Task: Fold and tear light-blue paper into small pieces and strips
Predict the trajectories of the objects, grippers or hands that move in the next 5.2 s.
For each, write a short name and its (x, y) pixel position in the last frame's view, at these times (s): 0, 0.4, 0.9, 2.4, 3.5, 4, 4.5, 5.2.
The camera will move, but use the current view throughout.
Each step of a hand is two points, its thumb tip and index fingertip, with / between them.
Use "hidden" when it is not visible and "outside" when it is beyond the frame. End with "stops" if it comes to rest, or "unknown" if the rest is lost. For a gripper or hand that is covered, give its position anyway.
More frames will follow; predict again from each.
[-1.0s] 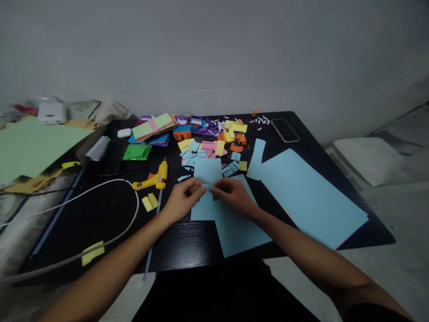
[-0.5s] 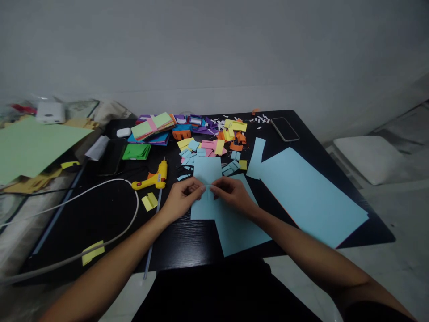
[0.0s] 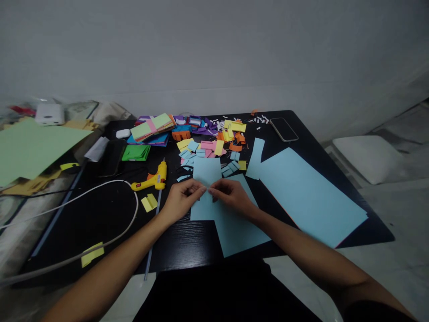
left hand: (206, 188)/(204, 192) (206, 187)/(204, 192) (205, 193)/(207, 184) (204, 192)/(209, 192) (205, 191)/(210, 189) (205, 187)/(205, 187) stops
right hand: (207, 191)/(210, 192) (208, 196)/(207, 185) (213, 190)/(208, 181) (208, 188)/(211, 189) stops

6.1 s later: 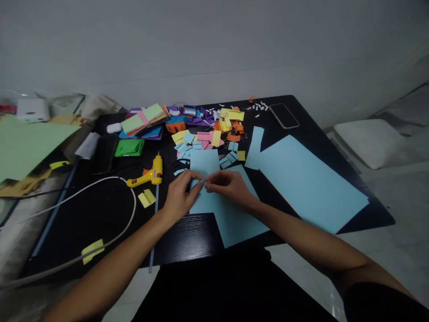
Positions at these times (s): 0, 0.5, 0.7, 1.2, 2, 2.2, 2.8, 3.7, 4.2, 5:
right hand: (204, 188)/(206, 182) (205, 189)/(207, 179) (204, 189)/(206, 182) (208, 184)/(208, 182) (206, 186)/(206, 182) (205, 186)/(204, 181) (206, 185)/(207, 176) (208, 180)/(206, 180) stops

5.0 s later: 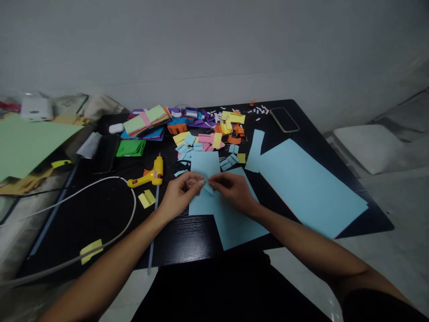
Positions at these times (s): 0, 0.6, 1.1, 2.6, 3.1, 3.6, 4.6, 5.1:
left hand: (205, 183)/(204, 183) (205, 185)/(203, 190) (205, 186)/(202, 194) (201, 187)/(199, 194) (199, 182)/(198, 189) (196, 190)/(202, 188) (194, 184)/(199, 182) (194, 181)/(199, 181)

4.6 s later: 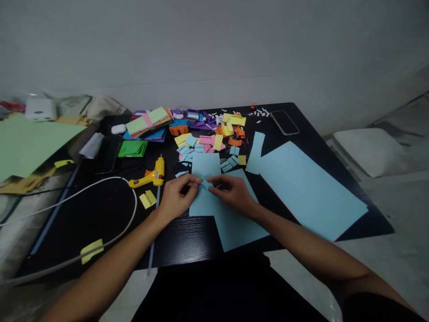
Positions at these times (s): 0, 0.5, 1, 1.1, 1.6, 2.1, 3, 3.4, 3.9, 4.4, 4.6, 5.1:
left hand: (195, 185)/(200, 183) (195, 182)/(200, 182) (195, 185)/(201, 185) (195, 185)/(201, 186) (200, 181)/(198, 187) (203, 184)/(201, 180) (205, 191)/(204, 190) (204, 195)/(202, 186) (200, 183)/(194, 179) (203, 186)/(202, 178) stops
right hand: (208, 189)/(205, 181) (208, 192)/(205, 179) (209, 184)/(205, 180) (210, 182)/(206, 178) (210, 184)/(205, 181) (210, 185)/(204, 182) (208, 187)/(205, 184) (207, 187)/(209, 185) (208, 189)/(208, 178) (210, 182)/(214, 179) (210, 183)/(213, 181) (208, 186)/(211, 184)

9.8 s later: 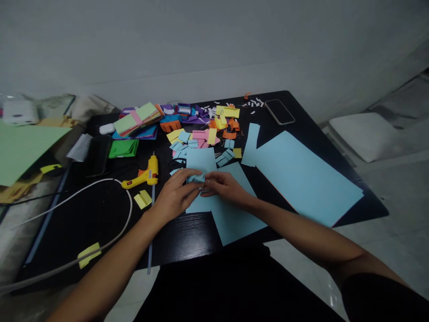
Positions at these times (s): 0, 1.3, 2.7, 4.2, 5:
small light-blue paper piece: (196, 179) (198, 180) (202, 180) (203, 191) (202, 184)
left hand: (198, 188)/(205, 187) (200, 190)/(203, 188) (200, 191)/(204, 186) (201, 197)/(198, 195) (199, 186)/(195, 181)
right hand: (200, 183)/(201, 183) (200, 184)/(202, 184) (201, 183)/(207, 178) (203, 199)/(208, 193) (202, 188)/(209, 181)

